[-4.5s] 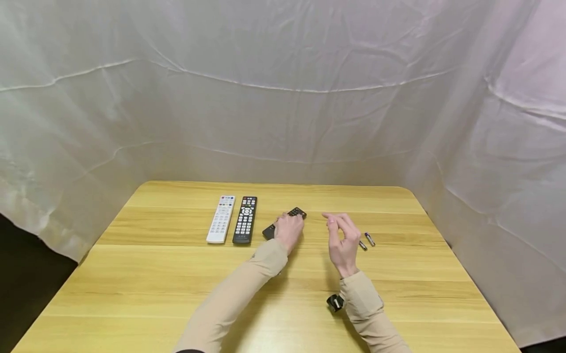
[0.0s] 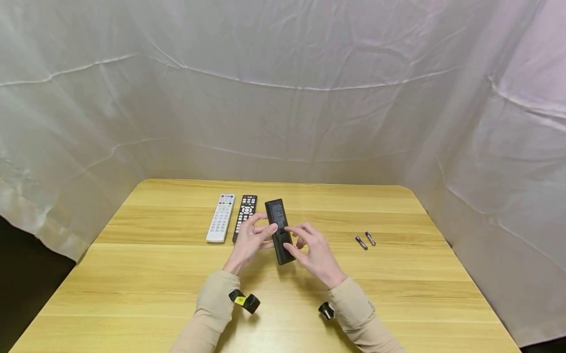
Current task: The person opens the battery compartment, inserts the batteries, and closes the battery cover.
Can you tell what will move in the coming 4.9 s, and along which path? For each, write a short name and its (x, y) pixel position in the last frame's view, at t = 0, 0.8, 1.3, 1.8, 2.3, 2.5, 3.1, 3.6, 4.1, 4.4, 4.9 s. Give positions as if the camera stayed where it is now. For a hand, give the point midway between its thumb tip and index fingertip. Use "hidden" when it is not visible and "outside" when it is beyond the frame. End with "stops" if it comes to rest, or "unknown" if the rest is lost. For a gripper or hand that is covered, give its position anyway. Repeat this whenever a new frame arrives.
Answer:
black battery cover: (283, 249) (286, 244) (288, 243) (288, 244) (290, 245) (290, 245) (291, 246) (291, 246) (292, 244) (298, 241) (306, 240)
left hand: (276, 221) (279, 223) (281, 223) (283, 225) (285, 226) (285, 227) (286, 228) (284, 227) (282, 226) stops
right hand: (286, 238) (285, 242) (287, 242) (289, 244) (290, 245) (290, 246) (290, 247) (291, 247) (291, 244) (296, 240) (305, 238)

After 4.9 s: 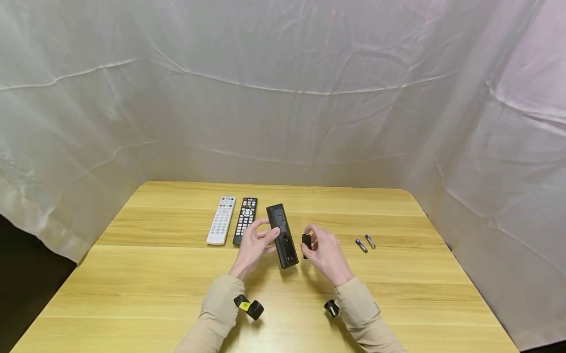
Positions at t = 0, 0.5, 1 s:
black battery cover: (306, 242) (319, 243) (330, 247)
right hand: (305, 241) (318, 242) (329, 245)

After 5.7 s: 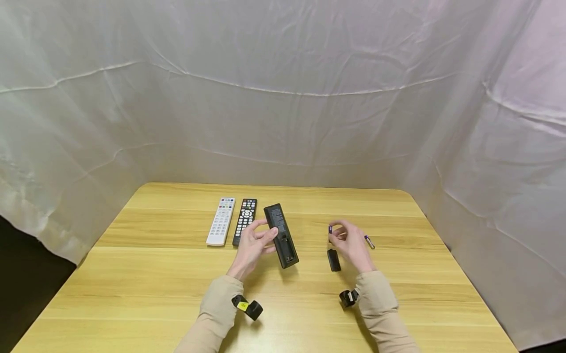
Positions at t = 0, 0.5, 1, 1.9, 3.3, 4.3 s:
small blue and silver battery: (330, 232) (311, 233) (297, 237) (288, 244) hidden hidden
right hand: (330, 231) (310, 233) (297, 238) (287, 246) stops

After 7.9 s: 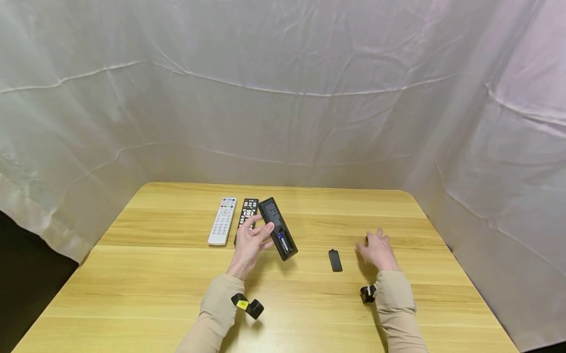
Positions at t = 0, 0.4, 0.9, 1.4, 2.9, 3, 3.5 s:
small blue and silver battery: (366, 240) (365, 242) (364, 244) (364, 245) (360, 242) (359, 241) (345, 234)
right hand: (364, 238) (366, 241) (363, 243) (366, 252) (363, 237) (362, 235) (349, 231)

